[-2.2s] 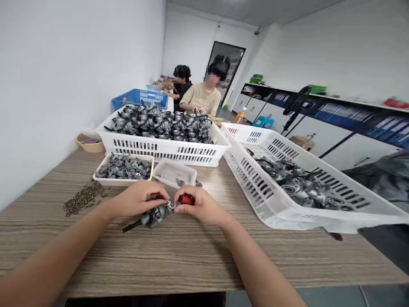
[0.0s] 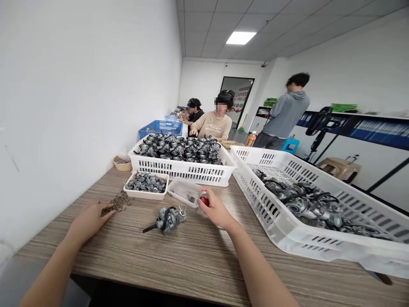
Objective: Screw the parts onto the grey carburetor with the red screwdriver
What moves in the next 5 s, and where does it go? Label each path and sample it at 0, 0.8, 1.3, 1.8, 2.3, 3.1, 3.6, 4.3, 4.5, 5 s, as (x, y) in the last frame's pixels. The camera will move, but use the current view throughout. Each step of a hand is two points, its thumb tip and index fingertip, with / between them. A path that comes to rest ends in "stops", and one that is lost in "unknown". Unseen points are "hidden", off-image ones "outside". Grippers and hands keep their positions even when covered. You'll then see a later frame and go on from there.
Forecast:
red screwdriver: (204, 201) (208, 203) (212, 200) (225, 200) (221, 162) (204, 161) (206, 161) (204, 161) (206, 161) (210, 162)
left hand: (115, 208)/(114, 208) (127, 194)/(127, 194) (171, 189)/(174, 189) (176, 197)/(180, 199) (175, 192)/(177, 195) (175, 197)/(175, 200) stops
right hand: (195, 199)/(199, 193) (200, 202)/(201, 196) (205, 194)/(204, 193) (231, 179)/(226, 181) (252, 138)/(232, 140) (223, 143)/(210, 151) (225, 142)/(213, 150) (223, 144)/(211, 150) (224, 143)/(212, 149) (231, 144)/(218, 149)

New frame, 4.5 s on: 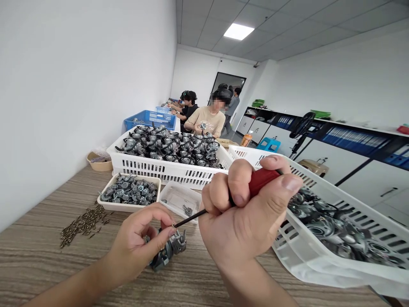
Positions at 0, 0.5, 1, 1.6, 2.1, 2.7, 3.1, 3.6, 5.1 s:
red screwdriver: (246, 189) (256, 192) (249, 194) (246, 194) (217, 177) (199, 164) (201, 167) (205, 179) (228, 214)
small brass screw: (174, 228) (174, 226) (174, 226) (173, 226) (167, 214) (165, 209) (168, 209) (163, 204) (178, 228)
left hand: (174, 224)/(172, 229) (173, 225)/(171, 230) (171, 225)/(172, 228) (170, 225)/(172, 229) (166, 214)/(166, 218) (162, 209)/(164, 210) (163, 209)/(166, 212) (159, 206)/(162, 207) (174, 228)/(176, 232)
right hand: (302, 160)/(262, 168) (320, 165)/(274, 169) (306, 169)/(271, 175) (284, 171)/(270, 187) (217, 172)/(243, 154) (187, 166)/(213, 122) (191, 166)/(200, 138) (211, 182)/(207, 164) (221, 208)/(208, 215)

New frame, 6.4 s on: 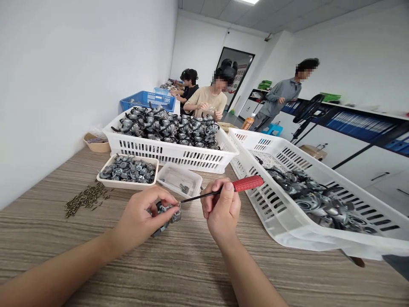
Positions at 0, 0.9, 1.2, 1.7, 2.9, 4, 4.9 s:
red screwdriver: (229, 188) (243, 189) (236, 192) (220, 194) (222, 194) (226, 198) (228, 198)
small brass screw: (180, 203) (188, 202) (184, 208) (179, 214) stops
left hand: (175, 207)/(174, 206) (165, 202)/(174, 205) (167, 205)/(176, 207) (166, 205)/(174, 206) (175, 213)/(178, 210) (178, 210)/(179, 207) (179, 209)/(179, 206)
right hand: (229, 178)/(213, 191) (241, 179)/(224, 192) (232, 183)/(218, 196) (211, 189)/(201, 201) (212, 190)/(203, 202) (216, 192)/(207, 203) (218, 193)/(208, 204)

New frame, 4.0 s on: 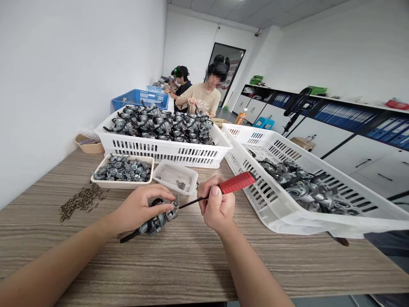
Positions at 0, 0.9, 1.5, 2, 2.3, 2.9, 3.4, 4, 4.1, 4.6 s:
red screwdriver: (220, 189) (222, 189) (221, 190) (216, 189) (216, 189) (211, 192) (205, 195) (203, 197) (203, 197) (199, 189)
small brass screw: (178, 209) (178, 208) (178, 208) (176, 208) (176, 209) (173, 209) (171, 213) stops
right hand: (210, 185)/(202, 196) (212, 185)/(204, 196) (210, 186)/(202, 196) (205, 186)/(199, 197) (204, 186)/(197, 197) (196, 189)/(191, 200) (189, 193)/(187, 204) (186, 196)/(186, 206) (186, 195)/(186, 206) (186, 190)/(184, 201)

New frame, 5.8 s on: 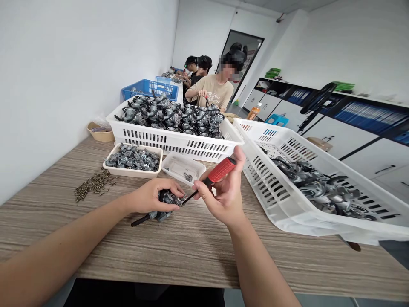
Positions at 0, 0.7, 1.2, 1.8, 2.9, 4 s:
red screwdriver: (211, 178) (215, 181) (211, 177) (194, 165) (203, 165) (204, 165)
small brass screw: (181, 205) (181, 199) (177, 202) (179, 196) (186, 193) (186, 193)
left hand: (180, 210)/(181, 200) (178, 197)/(182, 197) (176, 202)/(182, 198) (179, 201)/(181, 198) (180, 198)/(180, 196) (178, 197)/(179, 196)
right hand: (195, 181)/(228, 146) (205, 176)/(227, 166) (215, 172)/(222, 161) (183, 172)/(193, 160) (195, 165)/(205, 157) (196, 166)/(207, 158)

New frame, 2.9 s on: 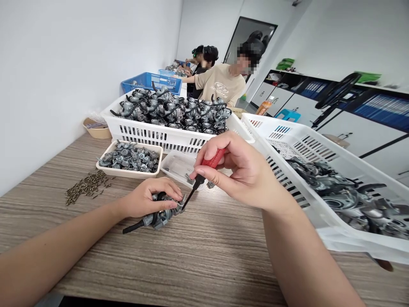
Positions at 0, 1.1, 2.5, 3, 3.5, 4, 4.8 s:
red screwdriver: (204, 172) (206, 172) (204, 173) (200, 175) (200, 177) (206, 181) (203, 184)
right hand: (194, 172)/(208, 162) (195, 173)/(210, 164) (195, 178)/(208, 165) (190, 179)/(201, 169) (194, 191)/(197, 171) (196, 185)/(203, 179) (189, 182)/(199, 180)

